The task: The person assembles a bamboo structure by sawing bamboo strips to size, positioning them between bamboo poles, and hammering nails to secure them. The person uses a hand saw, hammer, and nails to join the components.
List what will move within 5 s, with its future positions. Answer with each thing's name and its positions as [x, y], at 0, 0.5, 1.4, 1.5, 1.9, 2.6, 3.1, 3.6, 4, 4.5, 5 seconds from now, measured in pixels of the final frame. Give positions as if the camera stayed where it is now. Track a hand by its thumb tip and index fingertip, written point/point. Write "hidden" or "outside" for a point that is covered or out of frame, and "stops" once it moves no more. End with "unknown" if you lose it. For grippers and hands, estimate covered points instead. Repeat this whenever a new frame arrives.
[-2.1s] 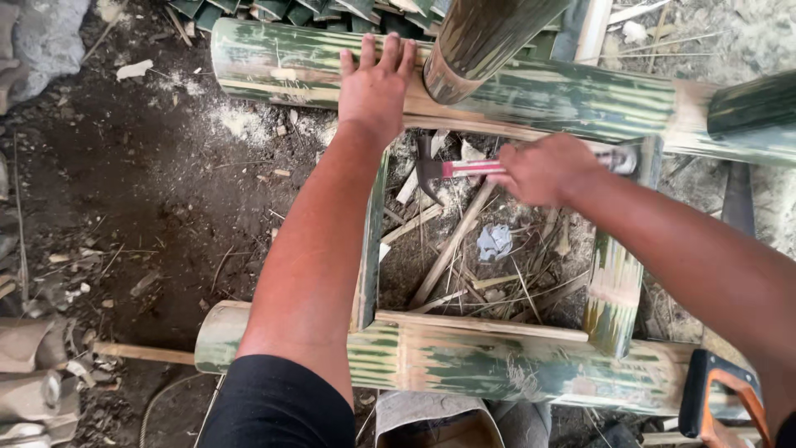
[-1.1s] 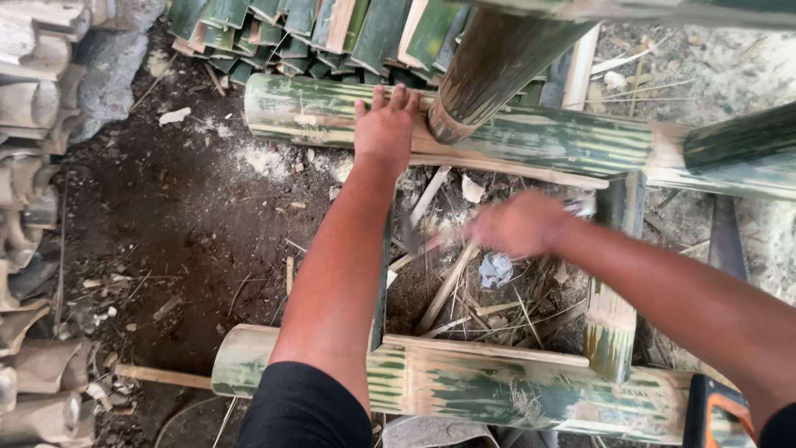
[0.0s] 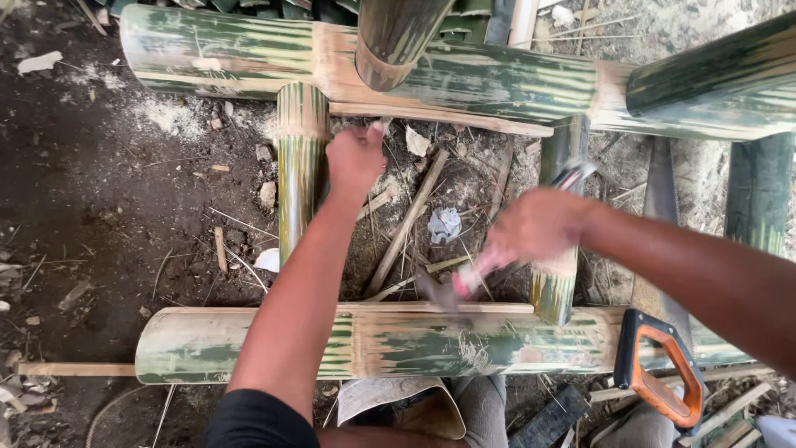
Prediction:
red-handled claw hammer: [498, 251] [509, 189] [504, 218] [520, 188] [497, 265] [520, 171] [499, 259] [502, 206] [506, 268] [494, 224] [485, 218]
left hand: [375, 131]/[373, 134] [390, 113]/[391, 123] [388, 110]/[382, 122] [388, 111]/[384, 124] [389, 109]/[386, 122] [388, 110]/[383, 123] [390, 105]/[388, 118] [388, 105]/[386, 117] [389, 107]/[389, 120] stops
right hand: [491, 248]/[511, 231] [489, 238]/[513, 226] [486, 237]/[526, 232] [495, 225]/[534, 218] [486, 244]/[512, 227] [497, 217]/[524, 204] [494, 227]/[515, 214] [484, 221]/[486, 209] [505, 256]/[516, 240] [506, 218]/[480, 225] [487, 200]/[475, 213]

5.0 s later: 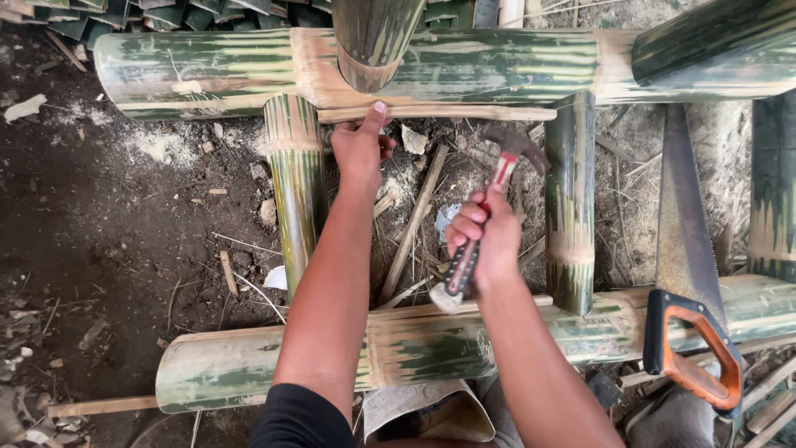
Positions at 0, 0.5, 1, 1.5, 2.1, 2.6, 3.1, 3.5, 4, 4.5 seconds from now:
red-handled claw hammer: [485, 209] [490, 221] [502, 234] [497, 182] [507, 178] [580, 368] [568, 389] [547, 404] [562, 387] [562, 387]
short pale bamboo strip: hidden hidden hidden hidden hidden hidden [633, 299] [633, 299] [662, 313] [628, 298]
left hand: [378, 106]/[381, 117] [384, 107]/[385, 117] [381, 105]/[384, 117] [379, 104]/[382, 111] [381, 102]/[382, 111] [479, 198]/[467, 195] [596, 394]/[583, 382] [621, 356]/[623, 348] [648, 361]/[640, 348] [692, 329]/[697, 318]
right hand: [486, 189]/[474, 205] [485, 195]/[476, 220] [497, 223]/[515, 206] [496, 193]/[512, 185] [508, 196]/[523, 185] [578, 396]/[587, 392] [566, 398]/[579, 394] [561, 405]/[555, 399] [675, 420]/[668, 413] [684, 417]/[683, 402]

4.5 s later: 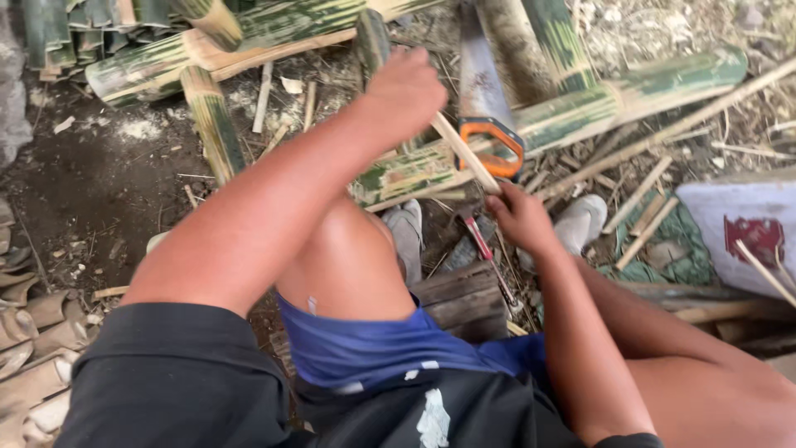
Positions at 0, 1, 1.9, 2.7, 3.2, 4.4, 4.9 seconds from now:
hand saw with orange and black handle: [484, 93] [484, 93] [484, 93] [484, 93] [484, 93] [491, 155] [487, 131]
short pale bamboo strip: [455, 143] [381, 114] [382, 108] [387, 111] [388, 113] [389, 146] [394, 147]
left hand: [417, 113]/[422, 107] [367, 88]/[356, 79] [367, 91]/[356, 73] [382, 152]/[389, 121] [386, 154]/[390, 125] [471, 142]/[439, 156] [470, 144]/[441, 156]
right hand: [486, 199]/[492, 194] [384, 157]/[395, 152] [386, 155]/[395, 153] [384, 161]/[392, 152] [389, 163]/[395, 153] [487, 228]/[489, 233] [478, 202]/[480, 209]

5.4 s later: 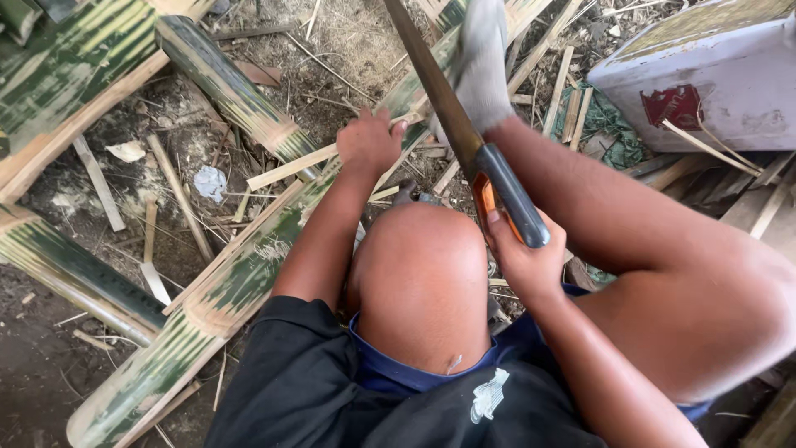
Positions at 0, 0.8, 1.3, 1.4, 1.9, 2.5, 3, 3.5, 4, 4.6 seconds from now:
hand saw with orange and black handle: [458, 124] [435, 135] [443, 136] [441, 136] [457, 168] [473, 188] [466, 176] [463, 175] [454, 162] [491, 204]
short pale bamboo strip: [333, 151] [337, 165] stops
right hand: [492, 213]/[494, 221] [471, 210]/[474, 211] [481, 209]/[483, 212] [479, 213]/[481, 217] [498, 254]/[499, 253] [510, 264]/[511, 265] [497, 251]/[502, 257] [500, 249]/[502, 249] [493, 236]/[498, 242] [528, 270]/[526, 262]

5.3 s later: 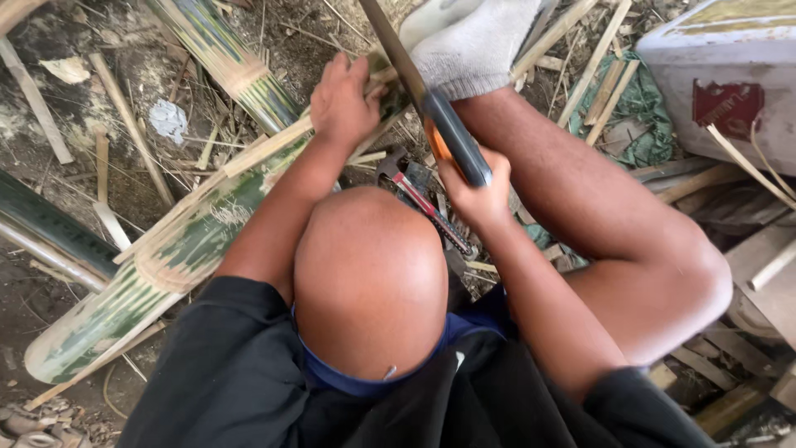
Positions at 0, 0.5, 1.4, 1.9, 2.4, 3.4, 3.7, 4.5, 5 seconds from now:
red-handled claw hammer: [425, 208] [425, 208] [425, 208] [425, 208] [431, 188] [348, 221] [341, 220] [357, 175] [342, 157]
hand saw with orange and black handle: [408, 72] [409, 68] [497, 98] [548, 78] [527, 80] stops
short pale bamboo strip: [307, 124] [311, 124] [309, 109] [263, 139] [249, 178] stops
small metal nail: hidden hidden hidden hidden hidden [295, 270] [292, 273] [198, 104] [250, 94]
left hand: [368, 94]/[368, 65] [377, 95]/[369, 75] [369, 88]/[359, 65] [278, 89]/[252, 67] [292, 272]/[288, 267] [293, 268]/[298, 262] [282, 274]/[293, 267] [206, 105]/[193, 97] [247, 100]/[242, 90]
right hand: [452, 178]/[460, 186] [453, 179]/[461, 189] [519, 234]/[516, 244] [487, 166]/[496, 163] [425, 191]/[439, 167] [352, 225]/[355, 224] [343, 224]/[351, 220] [360, 184]/[361, 182] [331, 162]/[344, 160]

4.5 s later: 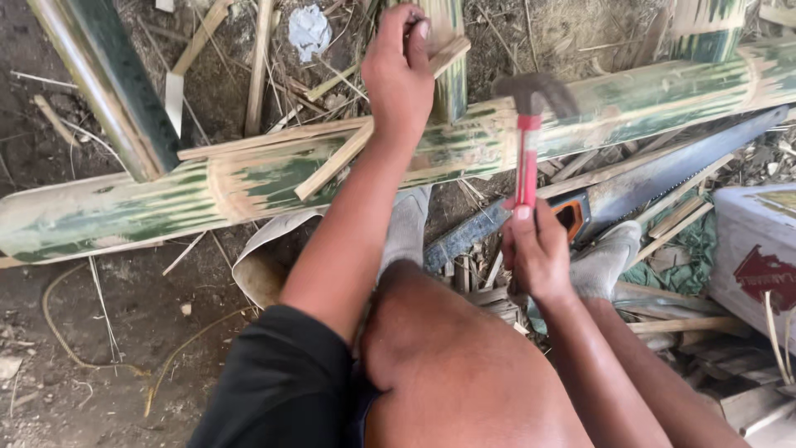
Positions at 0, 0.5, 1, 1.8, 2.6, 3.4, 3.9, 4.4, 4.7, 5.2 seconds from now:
red-handled claw hammer: [525, 193] [506, 164] [516, 166] [507, 164] [490, 156] [488, 199] [440, 251] [474, 242] [519, 207] [507, 183]
small metal nail: [412, 27] [459, 52] [460, 53] [460, 54] hidden hidden hidden hidden hidden hidden
small metal nail: hidden hidden hidden hidden hidden hidden hidden [335, 245] [393, 169] hidden
left hand: [417, 33]/[414, 19] [451, 55]/[456, 44] [453, 60]/[454, 47] [453, 57]/[457, 50] [442, 64]/[446, 51] [348, 170]/[350, 158] [341, 230]/[333, 219] [337, 243]/[343, 232] [411, 168]/[408, 146] [440, 83]/[444, 70]
right hand: [521, 202]/[508, 198] [499, 164]/[496, 167] [509, 178]/[500, 177] [512, 183]/[497, 189] [488, 161]/[490, 172] [485, 207]/[476, 220] [438, 258]/[449, 263] [473, 246]/[474, 249] [525, 223]/[505, 210] [505, 209]/[494, 207]

